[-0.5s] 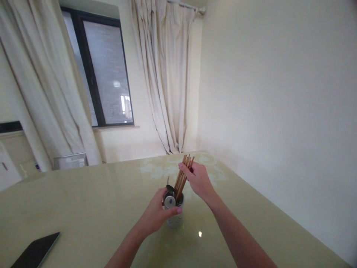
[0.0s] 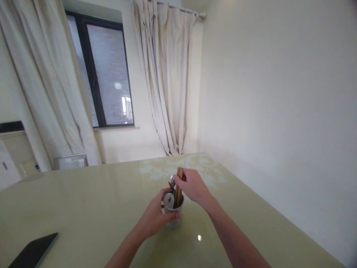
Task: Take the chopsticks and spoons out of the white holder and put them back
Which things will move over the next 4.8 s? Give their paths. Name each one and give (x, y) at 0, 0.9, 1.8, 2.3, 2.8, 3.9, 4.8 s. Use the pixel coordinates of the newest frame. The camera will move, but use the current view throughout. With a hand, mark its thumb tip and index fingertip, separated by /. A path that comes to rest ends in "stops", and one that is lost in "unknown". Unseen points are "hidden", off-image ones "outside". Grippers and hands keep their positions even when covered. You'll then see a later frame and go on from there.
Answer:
white utensil holder: (173, 213) (157, 229) (157, 233) stops
bunch of wooden chopsticks: (179, 188) (163, 202) (156, 181) (156, 184) (121, 206) (128, 207) (128, 207)
oval metal spoon: (173, 186) hidden (163, 210) stops
white ceramic soup spoon: (169, 201) (151, 218) (147, 217) stops
left hand: (179, 214)/(174, 190) (156, 237)/(161, 207) (155, 186)/(157, 185) (159, 190)/(157, 181) (129, 202)/(129, 204) (136, 203)/(134, 192) (136, 202)/(137, 193)
right hand: (175, 176)/(179, 183) (160, 186)/(165, 199) (161, 163)/(158, 173) (175, 157)/(169, 152) (162, 195)/(166, 190) (163, 202)/(162, 203) (160, 201)/(155, 199)

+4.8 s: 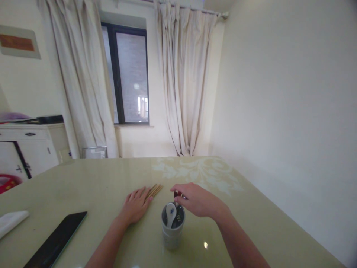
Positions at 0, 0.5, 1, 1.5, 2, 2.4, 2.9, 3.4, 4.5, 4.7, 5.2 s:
small round metal spoon: (178, 206) (179, 208) (177, 204) (183, 203) (185, 197) (179, 174) (147, 189) (156, 190) stops
oval metal spoon: (178, 210) (172, 206) (173, 208) (174, 207) (171, 207) (171, 204) (170, 206) (180, 196) (143, 196) (140, 197) (140, 197)
white ceramic soup spoon: (171, 214) (171, 214) (171, 214) (171, 214) (171, 214) (171, 214) (171, 214) (171, 214) (178, 216) (178, 213) (158, 177)
left hand: (150, 197)/(150, 188) (147, 198)/(148, 191) (150, 199)/(154, 191) (161, 188)/(165, 182) (175, 197)/(176, 196) (164, 173)/(168, 172) (143, 191)/(144, 195) (146, 193)/(147, 197) (140, 194)/(142, 196) (146, 182)/(147, 184) (155, 176)/(156, 181)
right hand: (176, 200)/(170, 197) (174, 196)/(172, 198) (177, 198)/(177, 197) (179, 194)/(180, 194) (182, 184)/(184, 188) (191, 160)/(190, 165) (165, 197)/(167, 190) (177, 175)/(178, 180) (181, 209)/(176, 205) (184, 201)/(179, 207) (172, 183)/(175, 171)

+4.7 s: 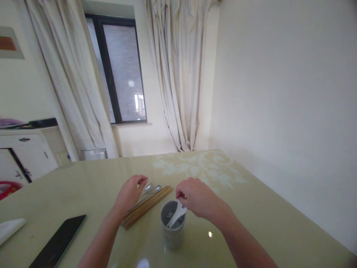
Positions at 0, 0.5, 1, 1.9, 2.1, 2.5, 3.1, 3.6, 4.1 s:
white utensil holder: (173, 229) (173, 229) (170, 224) (173, 204) stops
white ceramic soup spoon: (177, 214) (153, 176) (133, 195) (126, 197) stops
left hand: (146, 180)/(147, 182) (154, 174)/(155, 179) (131, 192)/(132, 196) (158, 201)/(159, 201) (157, 202)/(157, 202) (164, 173)/(166, 174) (156, 201)/(156, 201) (153, 174)/(152, 178) (158, 179)/(159, 187)
right hand: (185, 198)/(180, 204) (170, 181)/(174, 168) (162, 225)/(164, 206) (169, 213)/(171, 185) (171, 217)/(173, 183) (165, 165)/(161, 165) (168, 167)/(171, 168) (169, 159)/(169, 161) (184, 148)/(184, 150)

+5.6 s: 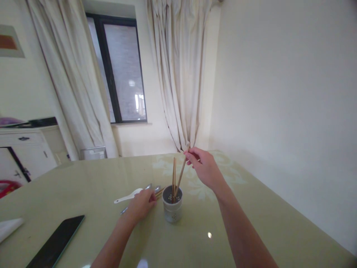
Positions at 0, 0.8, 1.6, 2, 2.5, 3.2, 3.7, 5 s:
small round metal spoon: (155, 191) (155, 191) (155, 191) (155, 191) (155, 191) (155, 191) (155, 191) (153, 180)
left hand: (152, 204)/(153, 202) (164, 173)/(165, 174) (149, 201)/(150, 204) (162, 173)/(160, 175) (146, 198)/(147, 199) (159, 181)/(156, 186) (162, 174)/(163, 180) (155, 176)/(155, 179)
right hand: (186, 153)/(184, 158) (171, 158)/(171, 164) (180, 162)/(180, 173) (165, 163)/(164, 165) (183, 158)/(181, 159) (172, 160)/(172, 166) (175, 155)/(183, 150) (161, 166)/(164, 162)

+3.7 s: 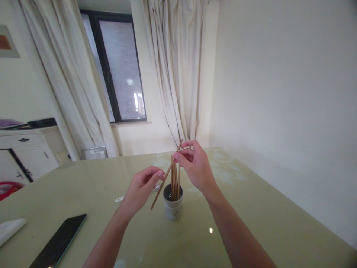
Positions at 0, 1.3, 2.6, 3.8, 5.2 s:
white utensil holder: (173, 203) (173, 203) (173, 203) (173, 203) (182, 197)
bunch of wooden chopsticks: (175, 179) (175, 179) (175, 179) (175, 179) (184, 170)
small round metal spoon: (156, 188) (153, 178) (170, 182) (170, 182) (178, 174)
oval metal spoon: (143, 192) (143, 192) (153, 169) (175, 186) (184, 180)
white ceramic soup spoon: (121, 199) hidden hidden (164, 169) (180, 188)
left hand: (162, 172)/(163, 178) (155, 174)/(155, 177) (153, 172)/(151, 174) (163, 173)/(166, 173) unknown
right hand: (175, 153)/(182, 148) (161, 164)/(164, 160) (165, 160)/(170, 168) (173, 156)/(172, 159) (175, 198)/(192, 170)

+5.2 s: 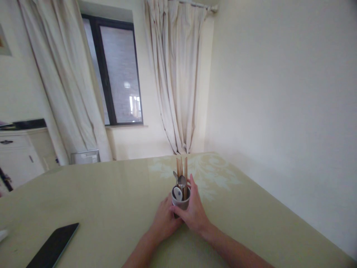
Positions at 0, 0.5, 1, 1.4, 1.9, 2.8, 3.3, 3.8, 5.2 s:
white utensil holder: (181, 202) (211, 182) (213, 183) (213, 183) (213, 183) (178, 207) (180, 214) stops
bunch of wooden chopsticks: (182, 174) (213, 163) (219, 162) (219, 162) (219, 162) (173, 180) (179, 183) (217, 159) (137, 216)
small round metal spoon: (176, 179) (208, 164) (214, 164) (214, 164) (214, 164) (168, 183) (172, 185) (182, 188) (182, 188)
oval metal spoon: (182, 185) (213, 169) (216, 168) (216, 168) (216, 168) (175, 190) (177, 192) (190, 201) (190, 201)
white ceramic soup spoon: (178, 194) (209, 173) (210, 173) (211, 173) (211, 173) (171, 197) (174, 201) (184, 202) (184, 202)
right hand: (174, 203)/(190, 174) (204, 180)/(214, 169) (202, 185)/(212, 171) (172, 225)/(167, 208) (208, 176)/(225, 169) (181, 177)/(179, 171) (170, 169)/(172, 179) (225, 140)/(212, 149) (189, 190)/(186, 181)

